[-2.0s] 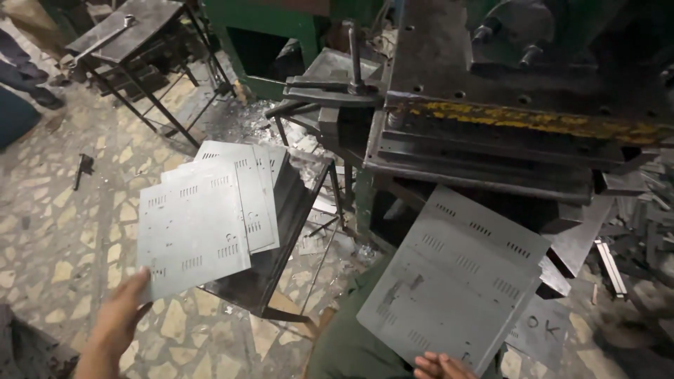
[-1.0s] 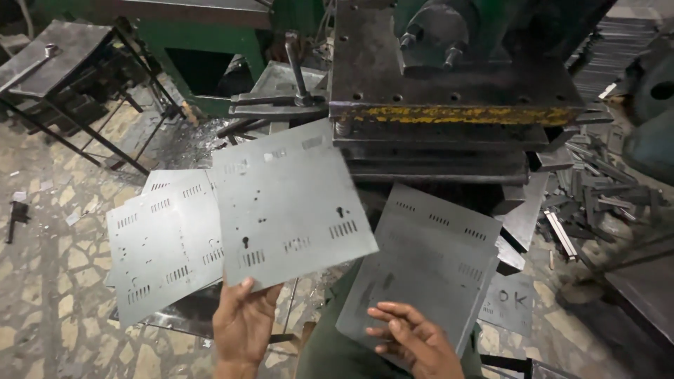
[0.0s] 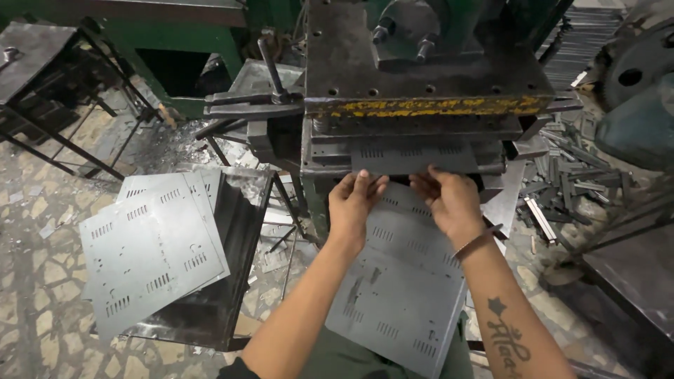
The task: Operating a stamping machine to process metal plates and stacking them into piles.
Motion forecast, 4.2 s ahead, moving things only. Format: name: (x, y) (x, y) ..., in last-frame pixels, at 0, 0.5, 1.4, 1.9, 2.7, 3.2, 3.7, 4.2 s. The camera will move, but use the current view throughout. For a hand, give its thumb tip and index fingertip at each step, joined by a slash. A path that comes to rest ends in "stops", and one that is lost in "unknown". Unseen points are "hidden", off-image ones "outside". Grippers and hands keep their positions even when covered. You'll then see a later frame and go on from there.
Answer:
slotted grey metal plate: (413, 157) (389, 156) (392, 160) (400, 188) (398, 285) stops
slotted grey metal plate: (154, 253) (154, 253) (154, 253) (154, 253) (154, 253) (115, 283) (242, 227) (408, 188)
left hand: (362, 172)/(375, 177) (337, 174)/(345, 176) (338, 171)/(346, 176) (341, 220)/(350, 219) (251, 237)/(244, 215) (46, 328)/(56, 328) (177, 287)/(175, 237) (351, 211)/(354, 207)
right hand: (433, 165)/(432, 168) (407, 166)/(409, 169) (409, 165)/(413, 171) (423, 220)/(412, 237) (414, 356)/(399, 358) (405, 348)/(390, 349) (379, 335)/(364, 332) (436, 221)/(430, 224)

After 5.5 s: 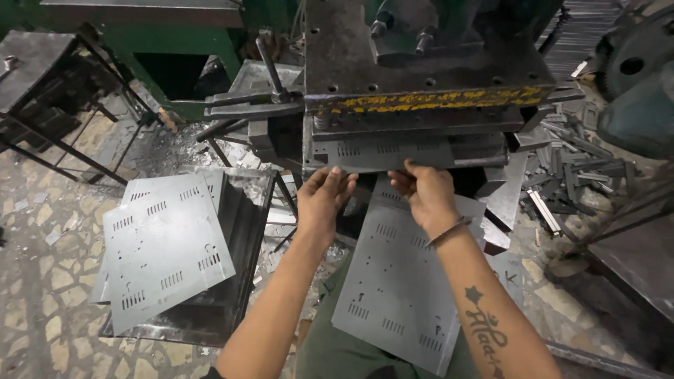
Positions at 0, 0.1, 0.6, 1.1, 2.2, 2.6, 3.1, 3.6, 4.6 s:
slotted grey metal plate: (390, 154) (389, 153) (391, 153) (393, 156) (403, 290) stops
slotted grey metal plate: (168, 251) (168, 251) (168, 251) (168, 251) (168, 251) (168, 251) (136, 243) (378, 209) (405, 155)
left hand: (334, 169)/(339, 169) (334, 169)/(339, 169) (335, 169)/(340, 167) (336, 166)/(339, 165) (305, 275)/(305, 265) (126, 277)/(94, 285) (102, 302)/(118, 298) (319, 248)/(322, 241) (352, 168)/(350, 172)
right hand: (408, 161)/(407, 165) (408, 160)/(407, 165) (408, 160)/(407, 165) (410, 158)/(409, 161) (420, 364)/(404, 365) (425, 337)/(409, 338) (404, 329)/(388, 331) (407, 274)/(393, 263) (422, 162)/(423, 164)

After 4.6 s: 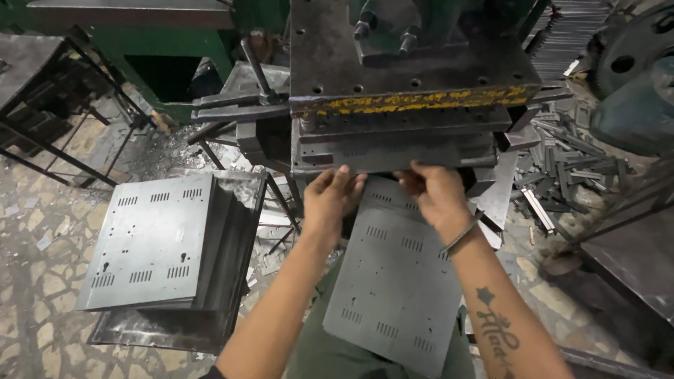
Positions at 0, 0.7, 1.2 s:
left hand: (343, 167)/(342, 171) (329, 169)/(334, 169) (330, 167)/(334, 167)
right hand: (413, 161)/(415, 163) (400, 161)/(401, 166) (402, 160)/(402, 164)

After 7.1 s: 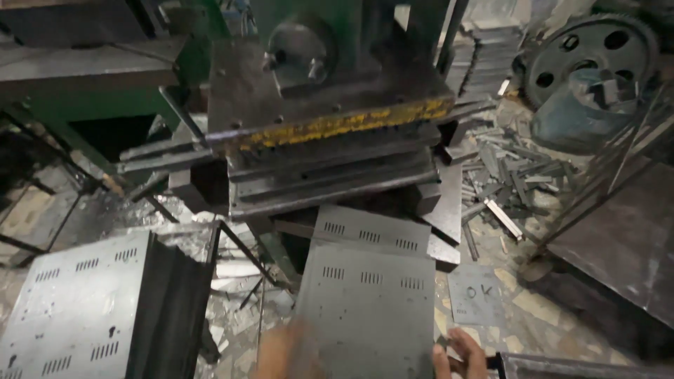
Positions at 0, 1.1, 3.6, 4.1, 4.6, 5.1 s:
slotted grey metal plate: (366, 311) (369, 315) (335, 308) stops
slotted grey metal plate: (74, 311) (74, 311) (61, 305) (32, 337) (52, 324) (195, 226)
right hand: (436, 349)/(452, 335) (418, 289)/(415, 285) unknown

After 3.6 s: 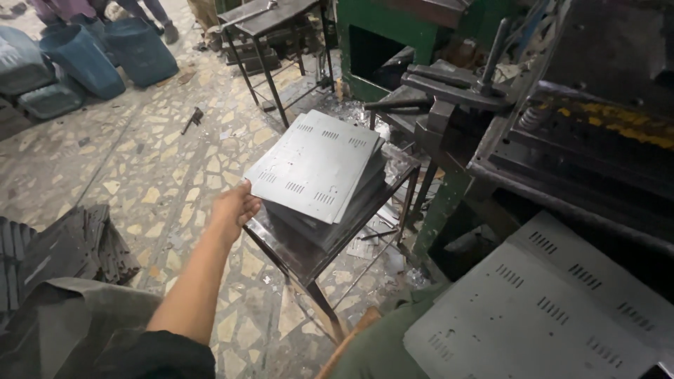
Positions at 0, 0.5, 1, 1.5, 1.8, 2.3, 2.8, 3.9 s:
slotted grey metal plate: (314, 166) (301, 175) (321, 177) (476, 182) (443, 182) (662, 272) outside (648, 225)
left hand: (247, 180)/(246, 189) (232, 195)/(234, 199) (254, 222)/(257, 223) (387, 242)/(394, 240) (362, 241)/(367, 237) (531, 259)/(536, 267) (578, 215)/(576, 218) (536, 196)/(536, 199)

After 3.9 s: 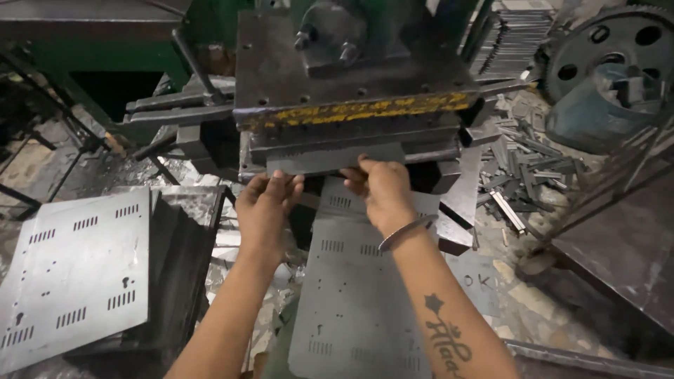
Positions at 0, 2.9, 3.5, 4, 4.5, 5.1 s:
slotted grey metal plate: (335, 159) (321, 288) stops
slotted grey metal plate: (76, 272) (76, 272) (64, 299) (180, 230) (346, 175) (359, 150)
left hand: (275, 173)/(281, 173) outside outside/(57, 375) (130, 339)/(151, 322) (270, 213)/(282, 213) (295, 168)/(293, 175)

